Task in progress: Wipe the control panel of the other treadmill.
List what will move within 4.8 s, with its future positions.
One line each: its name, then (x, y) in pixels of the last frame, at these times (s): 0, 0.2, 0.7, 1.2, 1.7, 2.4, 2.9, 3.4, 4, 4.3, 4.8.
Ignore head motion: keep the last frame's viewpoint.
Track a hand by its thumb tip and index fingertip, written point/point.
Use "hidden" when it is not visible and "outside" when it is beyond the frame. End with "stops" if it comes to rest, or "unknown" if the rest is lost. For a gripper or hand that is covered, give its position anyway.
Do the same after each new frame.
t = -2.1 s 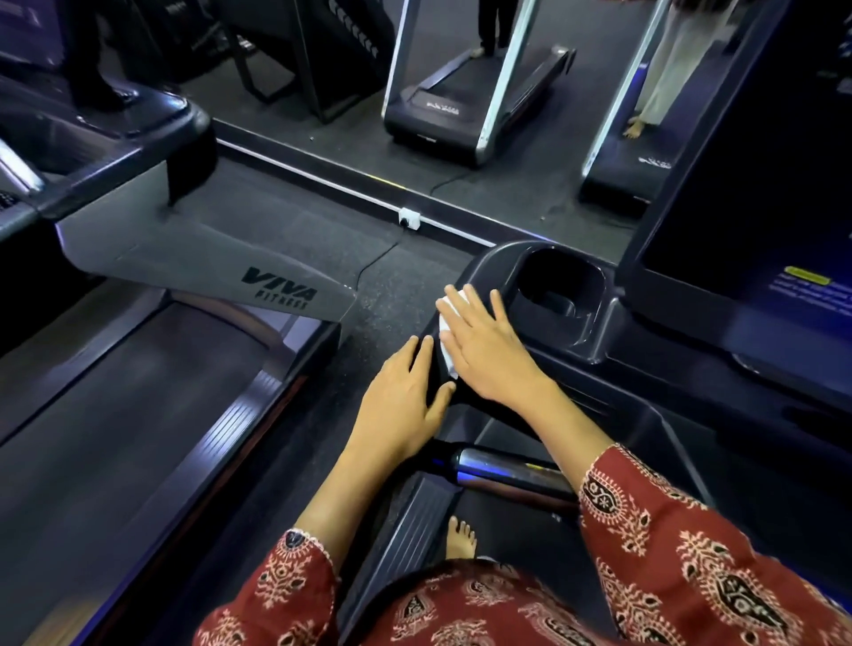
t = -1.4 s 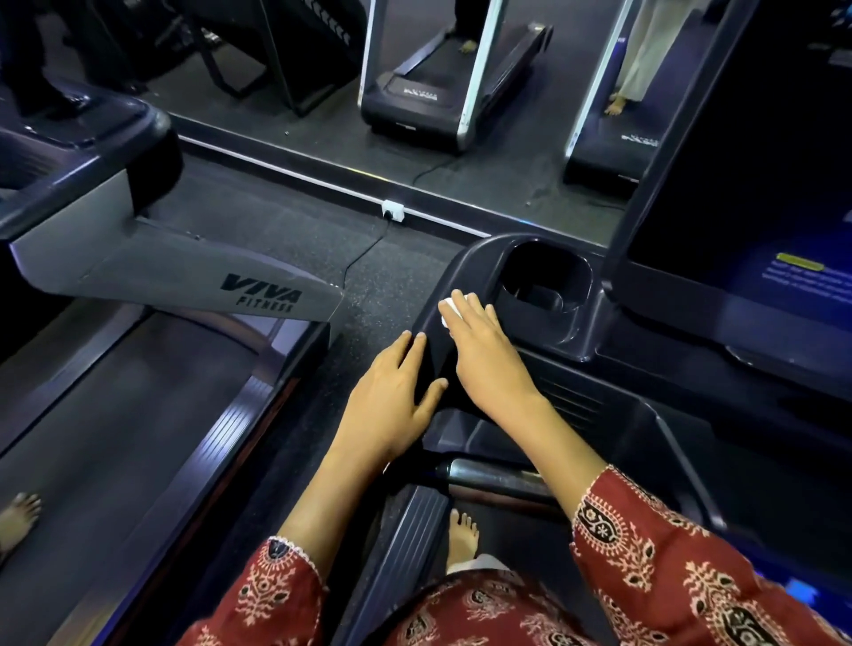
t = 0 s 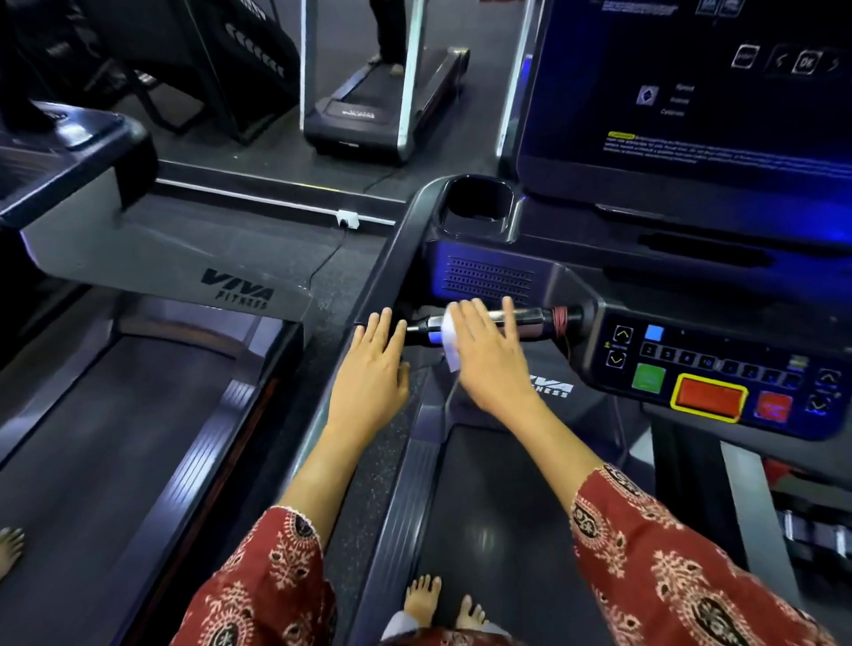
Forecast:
white cleaning wipe: (451, 340) (487, 328) (503, 328) (498, 336) (496, 335) (410, 337) (454, 333) (497, 331) (496, 333) (478, 338) (463, 330)
left hand: (393, 374)/(393, 330) (406, 361)/(407, 320) (455, 341)/(446, 314) (450, 342)/(451, 316) (445, 344)/(451, 313) (381, 343)/(376, 300) (408, 361)/(411, 319) (431, 355)/(432, 323) (433, 356)/(435, 320) (434, 353)/(436, 315) (403, 349)/(408, 324)
right hand: (472, 354)/(466, 310) (505, 352)/(506, 307) (505, 339)/(512, 306) (516, 325)/(519, 300) (502, 326)/(516, 302) (430, 345)/(424, 315) (474, 341)/(479, 304) (517, 311)/(529, 304) (520, 332)/(517, 307) (511, 333)/(509, 308) (482, 305)/(491, 324)

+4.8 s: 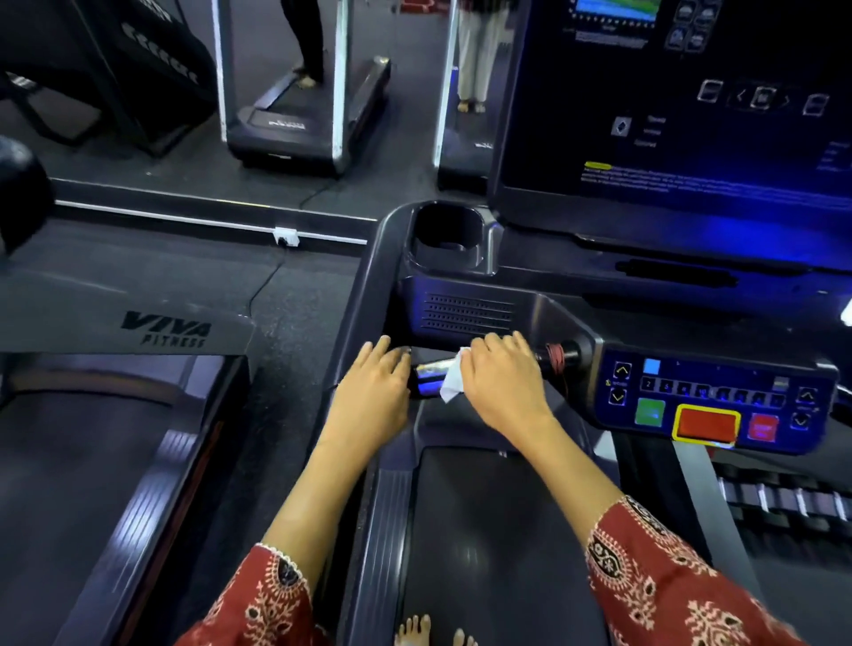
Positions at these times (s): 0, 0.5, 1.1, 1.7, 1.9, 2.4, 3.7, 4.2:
white cleaning wipe: (454, 376) (492, 371) (497, 371) (485, 382) (410, 419) (473, 374) (835, 406) (821, 406)
left hand: (390, 405)/(392, 375) (411, 397)/(410, 371) (430, 392)/(430, 362) (391, 410)/(398, 380) (373, 402)/(381, 366) (408, 401)/(410, 365) (817, 398)/(817, 366) (819, 393)/(815, 364)
right hand: (474, 349)/(482, 365) (502, 355)/(508, 343) (492, 372)/(539, 369) (486, 382)/(485, 373) (420, 414)/(412, 407) (481, 370)/(489, 341) outside/(844, 374) (842, 394)/(823, 373)

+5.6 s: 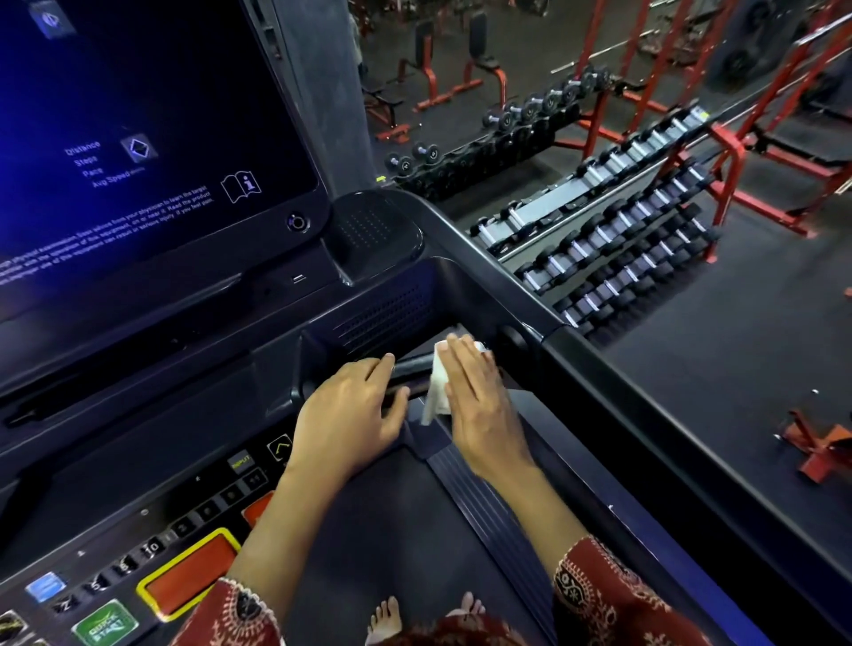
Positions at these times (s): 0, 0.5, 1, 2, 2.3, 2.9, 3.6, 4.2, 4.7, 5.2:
white cleaning wipe: (438, 380) (448, 368) (335, 406) (397, 378) (443, 369) (477, 366) (467, 373) (365, 393) (350, 376) (416, 356)
left hand: (401, 391)/(383, 367) (387, 390)/(376, 372) (314, 423)/(304, 386) (356, 422)/(353, 384) (381, 413)/(376, 376) (408, 390)/(404, 360) (392, 397)/(395, 364) (318, 420)/(312, 384) (310, 425)/(298, 382) (355, 411)/(345, 380)
right hand: (454, 381)/(452, 342) (453, 355)/(454, 336) (338, 402)/(338, 367) (420, 389)/(406, 357) (429, 381)/(442, 342) (475, 371)/(492, 341) (459, 373)/(503, 369) (359, 434)/(373, 385) (373, 385)/(363, 357) (421, 367)/(416, 345)

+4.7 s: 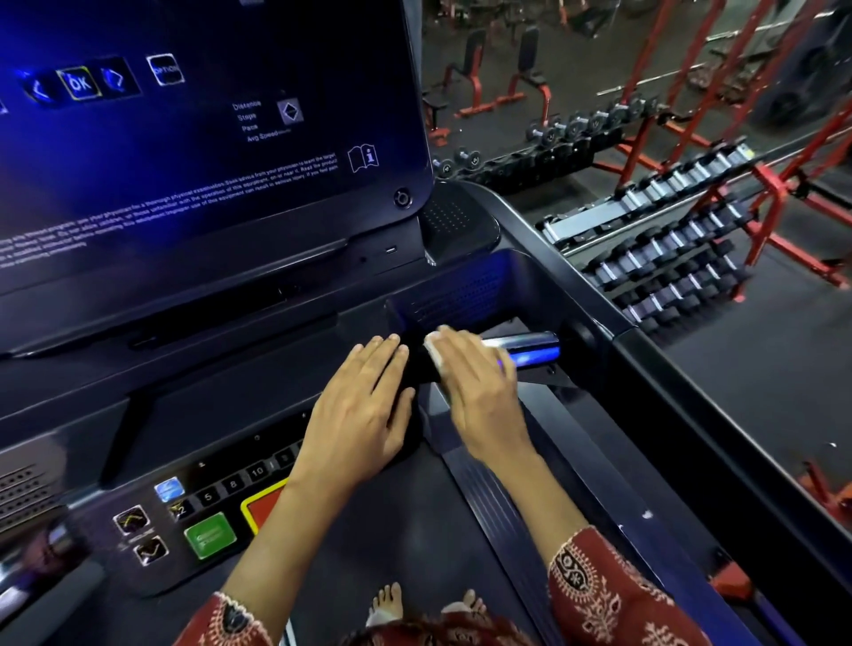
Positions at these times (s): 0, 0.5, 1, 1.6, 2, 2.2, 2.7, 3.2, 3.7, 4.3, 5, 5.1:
white cleaning wipe: (433, 346) (492, 337) (545, 344) (540, 345) (463, 339) (468, 341) (498, 342) (544, 349) (574, 301) (572, 296) (614, 347) (639, 370)
left hand: (404, 383)/(392, 344) (441, 377)/(428, 349) (479, 372)/(478, 342) (465, 378)/(470, 345) (422, 373)/(415, 347) (418, 375)/(402, 346) (437, 375)/(424, 345) (475, 377)/(472, 343) (542, 265)/(537, 230) (544, 273)/(546, 238) (619, 329)/(610, 313) (631, 337)/(622, 321)
right hand: (455, 357)/(446, 331) (499, 347)/(491, 328) (551, 347)/(548, 323) (528, 353)/(533, 325) (461, 368)/(460, 335) (470, 353)/(465, 329) (501, 362)/(502, 329) (557, 350)/(545, 325) (582, 299)/(580, 280) (578, 282)/(587, 262) (633, 346)/(635, 347) (657, 365)/(664, 363)

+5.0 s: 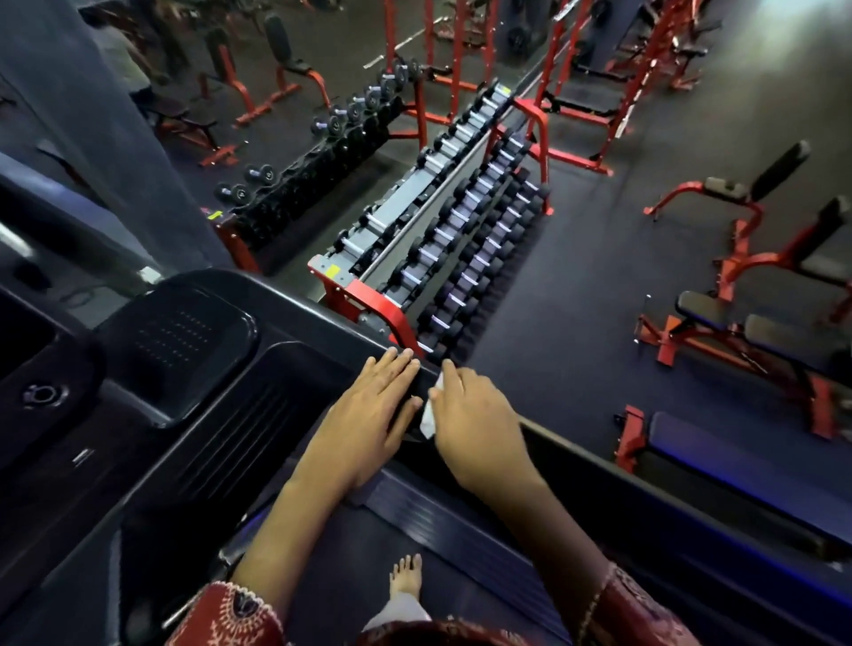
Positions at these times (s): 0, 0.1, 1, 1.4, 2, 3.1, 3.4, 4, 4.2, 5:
white cleaning wipe: (431, 408) (462, 424) (749, 570) outside outside (694, 532) (587, 462) (451, 404) (445, 403) (751, 579)
left hand: (422, 397)/(413, 368) (436, 403)/(427, 374) (636, 526)/(631, 487) (766, 603)/(750, 546) outside (596, 514)/(598, 473) (522, 476)/(527, 436) (396, 421)/(402, 386) (383, 425)/(388, 386) (668, 597)/(666, 537)
right hand: (445, 404)/(453, 392) (473, 417)/(483, 398) (739, 579)/(760, 534) outside outside (688, 563)/(700, 514) (576, 502)/(585, 457) (446, 423)/(455, 381) (451, 427)/(457, 381) (768, 616)/(784, 563)

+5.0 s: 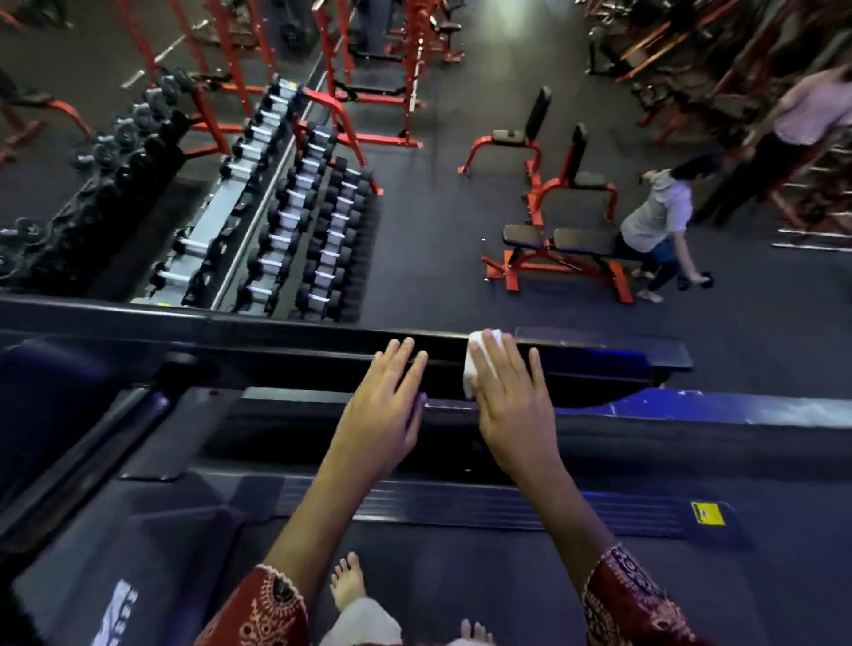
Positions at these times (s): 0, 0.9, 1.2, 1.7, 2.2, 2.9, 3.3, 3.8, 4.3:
white cleaning wipe: (478, 357) (567, 373) (562, 378) (613, 385) (578, 386) (519, 382) (491, 390) (443, 377) (495, 390)
left hand: (426, 392)/(423, 357) (518, 392)/(528, 364) (519, 397)/(525, 376) (521, 399)/(525, 380) (508, 401)/(510, 381) (441, 394)/(426, 373) (430, 394)/(416, 375) (411, 393)/(389, 372) (431, 398)/(412, 379)
right hand: (492, 374)/(491, 337) (545, 387)/(567, 361) (548, 395)/(563, 376) (586, 395)/(615, 380) (569, 395)/(594, 379) (507, 389)/(528, 377) (482, 397)/(494, 387) (438, 384)/(438, 374) (493, 391)/(505, 392)

